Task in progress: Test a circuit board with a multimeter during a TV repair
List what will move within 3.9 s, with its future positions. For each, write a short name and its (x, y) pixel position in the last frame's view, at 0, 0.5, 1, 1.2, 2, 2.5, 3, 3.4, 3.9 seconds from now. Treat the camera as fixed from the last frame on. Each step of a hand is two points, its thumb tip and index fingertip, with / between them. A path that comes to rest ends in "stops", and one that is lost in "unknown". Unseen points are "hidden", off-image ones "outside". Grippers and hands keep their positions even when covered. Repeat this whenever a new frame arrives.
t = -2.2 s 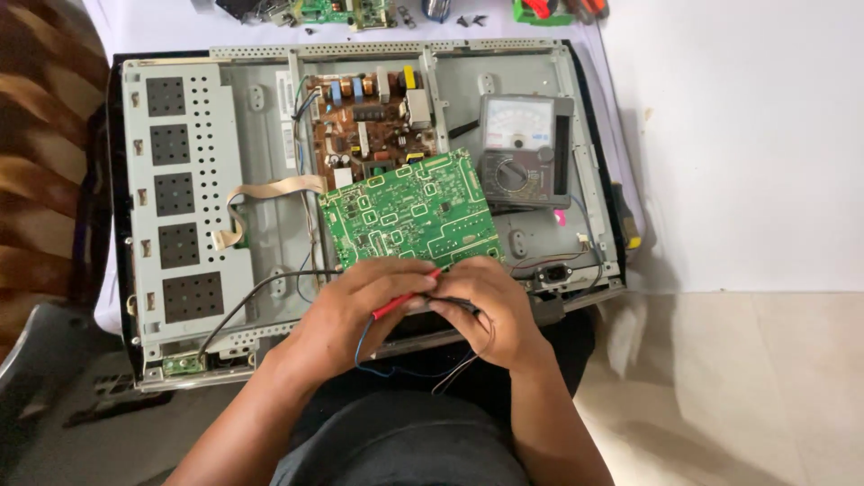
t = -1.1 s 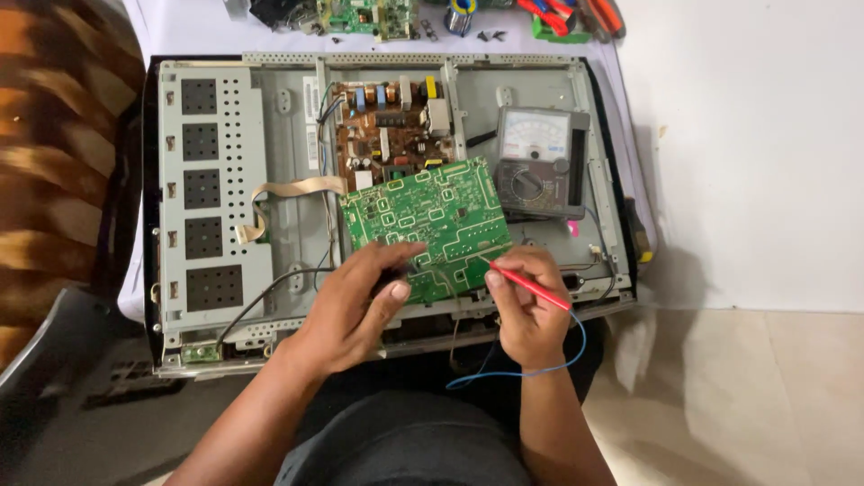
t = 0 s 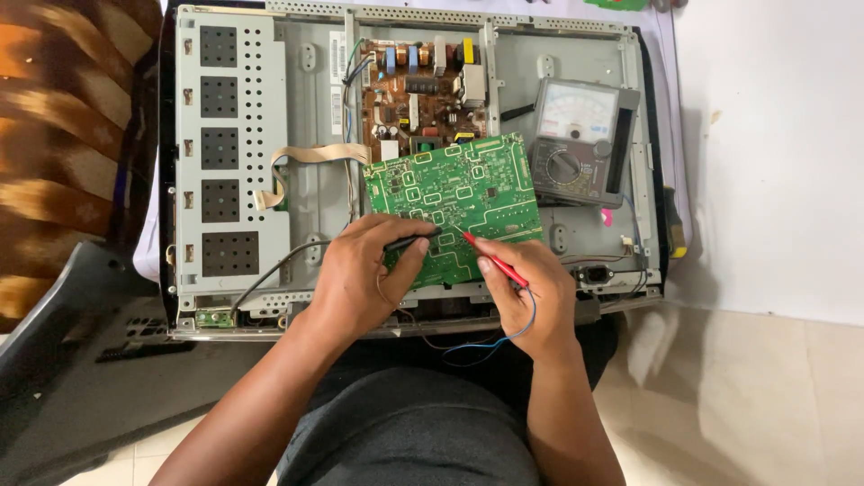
red multimeter probe: (495, 261) (495, 261) (496, 263) (496, 263) (514, 260) (503, 258) (502, 259) (502, 259) (510, 256)
right hand: (483, 259)/(477, 245) (480, 260)/(474, 246) (482, 261)/(475, 248) (483, 264)/(477, 252) (499, 258)/(494, 241) (492, 256)/(487, 246) (491, 258)/(486, 249) (491, 258)/(483, 246) (495, 256)/(490, 240)

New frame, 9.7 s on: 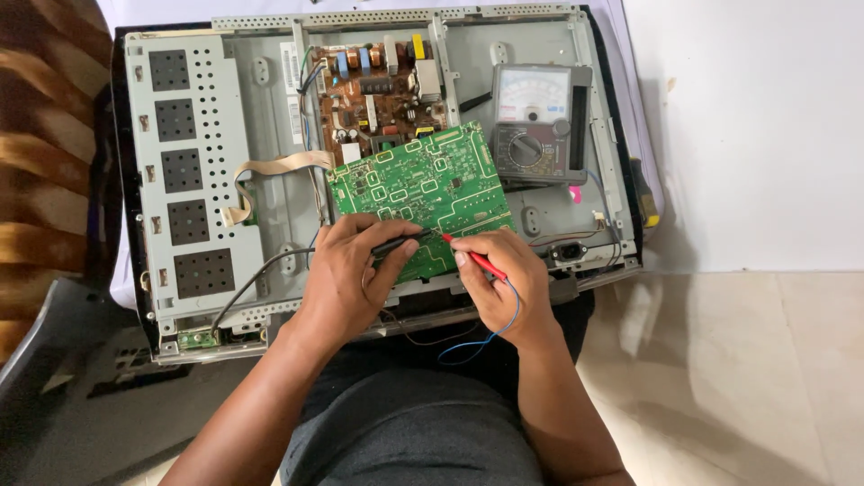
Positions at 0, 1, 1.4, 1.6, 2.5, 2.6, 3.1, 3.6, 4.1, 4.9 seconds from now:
red multimeter probe: (475, 258) (475, 250) (465, 249) (465, 247) (464, 251) (463, 251) (460, 251) (460, 249) (460, 251) (467, 249)
black multimeter probe: (397, 244) (366, 238) (377, 238) (377, 238) (377, 239) (377, 239) (380, 235) stops
left hand: (411, 243)/(414, 227) (388, 234)/(385, 224) (395, 233)/(395, 222) stops

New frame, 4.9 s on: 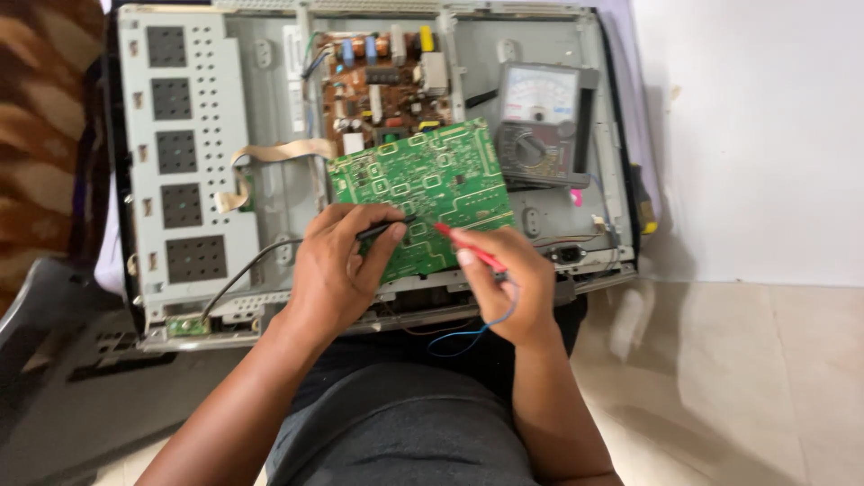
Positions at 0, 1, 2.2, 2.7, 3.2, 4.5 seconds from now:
red multimeter probe: (470, 248) (465, 231) hidden hidden hidden (548, 238)
left hand: (401, 230)/(400, 217) (400, 227)/(407, 207) (462, 228)/(471, 214) (392, 209)/(396, 162) (400, 213)/(408, 181) (396, 232)/(395, 215)
right hand: (464, 252)/(456, 236) (463, 239)/(453, 218) unknown

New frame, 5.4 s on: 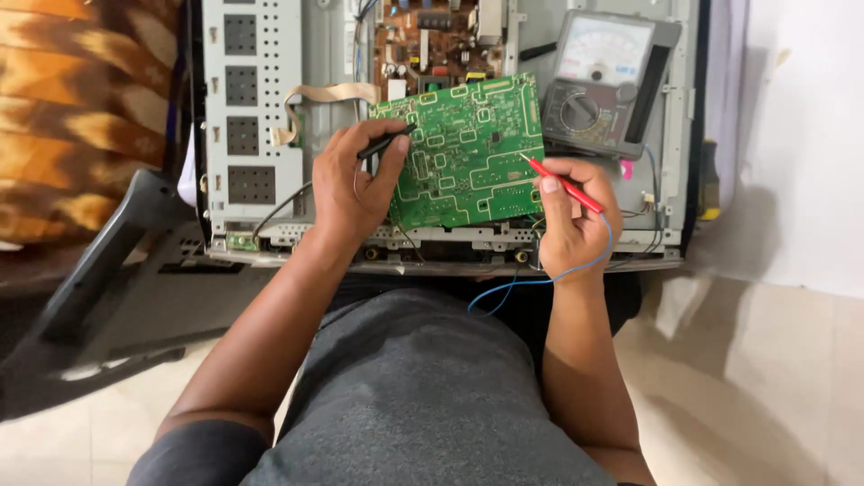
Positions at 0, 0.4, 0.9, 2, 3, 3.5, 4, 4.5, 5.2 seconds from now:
red multimeter probe: (564, 185) (568, 188) (566, 183) (554, 185) (500, 204) (496, 201) stops
black multimeter probe: (383, 143) (365, 130) (362, 142) (381, 145) (406, 173) stops
green circuit board: (459, 153) (489, 159) (470, 165) (443, 153) stops
left hand: (404, 140)/(402, 127) (384, 123)/(385, 112) (384, 137)/(388, 120) (398, 144)/(395, 123) (430, 179)/(428, 161) stops
right hand: (546, 177)/(545, 165) (552, 183)/(548, 169) (555, 175)/(551, 159) (536, 178)/(537, 164) (481, 194)/(483, 188) (480, 194)/(479, 186) stops

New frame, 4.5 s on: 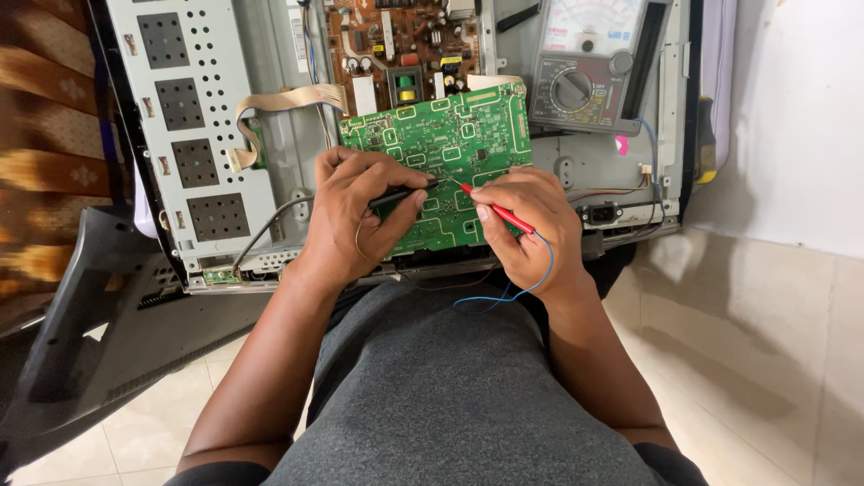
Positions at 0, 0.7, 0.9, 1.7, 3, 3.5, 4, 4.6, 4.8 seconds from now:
red multimeter probe: (499, 211) (496, 211) (495, 210) (495, 210) hidden hidden hidden (452, 203) (474, 210)
black multimeter probe: (398, 196) (396, 197) (396, 198) (396, 195) hidden hidden hidden (349, 204) (377, 207)
left hand: (424, 193)/(424, 180) (422, 196)/(424, 182) (422, 197)/(421, 184) (420, 192)/(422, 179) (411, 184)/(419, 162) (405, 145)/(415, 123) (412, 165)/(420, 133) (378, 203)/(376, 190) (403, 205)/(402, 194)

